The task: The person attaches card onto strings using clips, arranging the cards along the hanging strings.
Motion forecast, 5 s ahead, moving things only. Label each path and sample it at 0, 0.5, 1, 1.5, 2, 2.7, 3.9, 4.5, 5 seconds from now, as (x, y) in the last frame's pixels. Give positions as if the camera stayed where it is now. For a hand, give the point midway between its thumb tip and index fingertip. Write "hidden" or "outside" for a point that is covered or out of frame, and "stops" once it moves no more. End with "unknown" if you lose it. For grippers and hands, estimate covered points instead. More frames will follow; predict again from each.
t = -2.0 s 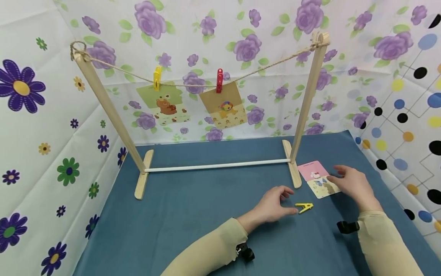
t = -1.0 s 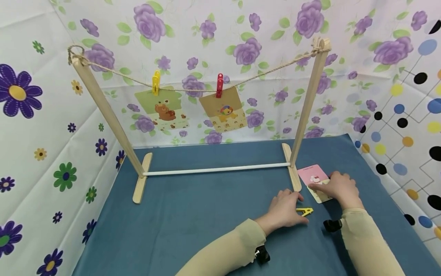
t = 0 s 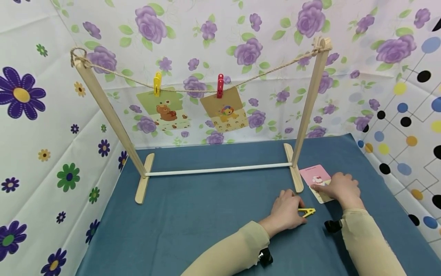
yellow clothespin: (307, 212) (306, 212) (305, 212) (304, 212) (300, 212) (294, 210) (289, 207) stops
left hand: (301, 212) (300, 212) (299, 211) (298, 210) (294, 209) (289, 208) (283, 205) stops

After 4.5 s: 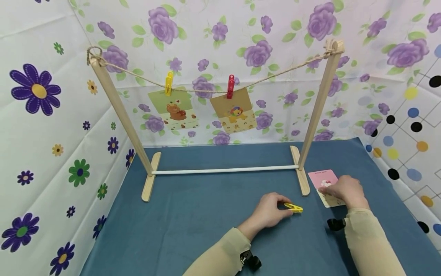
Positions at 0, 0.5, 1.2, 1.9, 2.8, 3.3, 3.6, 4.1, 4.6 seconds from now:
pink and cream cartoon card: (326, 188) (326, 188) (327, 189) (331, 189) (335, 183) (332, 181) (331, 179) (322, 174) (312, 170)
yellow clothespin: (294, 208) (293, 208) (292, 208) (289, 204) (280, 194) (276, 190) (276, 187) (269, 175) (266, 167)
left hand: (288, 206) (287, 205) (286, 206) (283, 202) (274, 192) (271, 188) (269, 185) (264, 174) (260, 167)
right hand: (325, 188) (325, 187) (326, 189) (334, 184) (340, 180) (336, 179) (332, 177) (325, 173) (315, 170)

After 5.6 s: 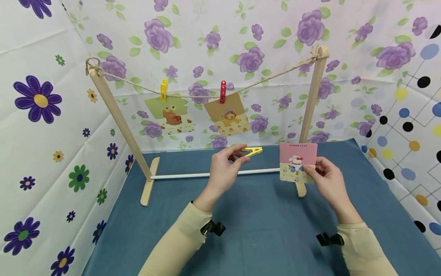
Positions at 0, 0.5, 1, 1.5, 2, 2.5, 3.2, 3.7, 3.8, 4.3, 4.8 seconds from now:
pink and cream cartoon card: (298, 163) (294, 149) (295, 135) (291, 125) (288, 117) (286, 112) (282, 109) (282, 110) stops
yellow clothespin: (253, 151) (253, 137) (256, 111) (258, 90) (258, 83) (259, 75) (262, 72) (265, 79) (267, 80) (271, 84) (273, 86)
left hand: (246, 151) (245, 137) (247, 111) (249, 88) (249, 80) (250, 70) (255, 69) (250, 76) (252, 77) (258, 75) (262, 78)
right hand: (300, 163) (297, 150) (297, 137) (293, 127) (290, 120) (289, 114) (286, 112) (285, 112) stops

